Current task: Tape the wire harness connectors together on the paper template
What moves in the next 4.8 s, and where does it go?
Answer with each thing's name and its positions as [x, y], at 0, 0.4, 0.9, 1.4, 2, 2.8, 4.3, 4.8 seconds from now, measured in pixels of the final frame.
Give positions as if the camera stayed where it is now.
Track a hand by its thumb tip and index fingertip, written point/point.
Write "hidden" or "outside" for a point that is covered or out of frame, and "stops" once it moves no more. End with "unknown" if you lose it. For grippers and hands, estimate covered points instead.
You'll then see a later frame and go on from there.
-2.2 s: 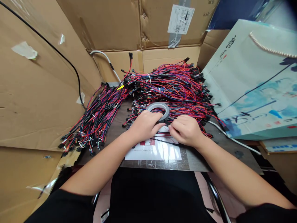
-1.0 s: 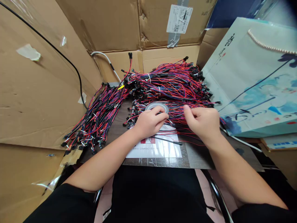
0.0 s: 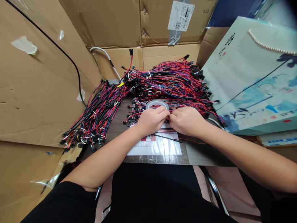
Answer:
roll of black tape with grey side: [157, 110] [158, 109] [158, 109] [157, 109] [158, 110] [162, 111] [113, 118] [113, 118]
left hand: [167, 117]/[168, 115] [166, 116]/[167, 116] [166, 117]/[167, 118] [167, 115]/[168, 115] [168, 116]/[168, 114] [171, 123]/[177, 116] [170, 128]/[168, 132] [168, 130]/[167, 138]
right hand: [172, 119]/[175, 121] [171, 118]/[176, 120] [170, 118]/[176, 120] [171, 117]/[176, 119] [170, 118]/[176, 119] [176, 125]/[181, 124] [172, 144]/[159, 124] [178, 131]/[171, 114]

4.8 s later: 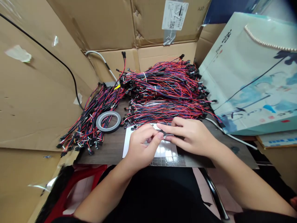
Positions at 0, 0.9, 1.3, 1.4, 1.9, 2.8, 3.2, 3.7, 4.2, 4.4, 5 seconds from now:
small piece of black tape: [161, 132] [176, 110] hidden hidden hidden hidden hidden [179, 134] stops
red and black wire harness: hidden [167, 132] [167, 132] [166, 132] [170, 134] [179, 135] stops
left hand: [160, 134]/[160, 141] [155, 129]/[154, 130] [155, 134]/[153, 134] [155, 134]/[153, 135] [154, 135]/[150, 136] [175, 139]/[171, 141] stops
right hand: [172, 134]/[164, 117] [175, 116]/[174, 110] [161, 132]/[157, 112] [160, 134]/[154, 116] [189, 137]/[184, 124] [194, 135]/[189, 126] [187, 140]/[184, 139] [182, 136]/[180, 137] [182, 138]/[180, 138] [182, 138]/[181, 138] [181, 137]/[179, 136]

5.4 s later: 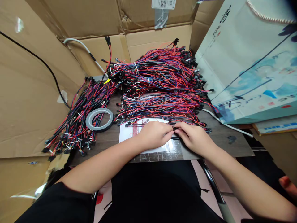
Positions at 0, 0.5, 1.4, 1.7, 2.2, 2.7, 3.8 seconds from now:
left hand: [172, 132]/[168, 135] [173, 132]/[169, 138] [173, 132]/[172, 129] [173, 132]/[172, 133] [171, 128]/[174, 130] [169, 129]/[173, 131] [171, 128]/[169, 133]

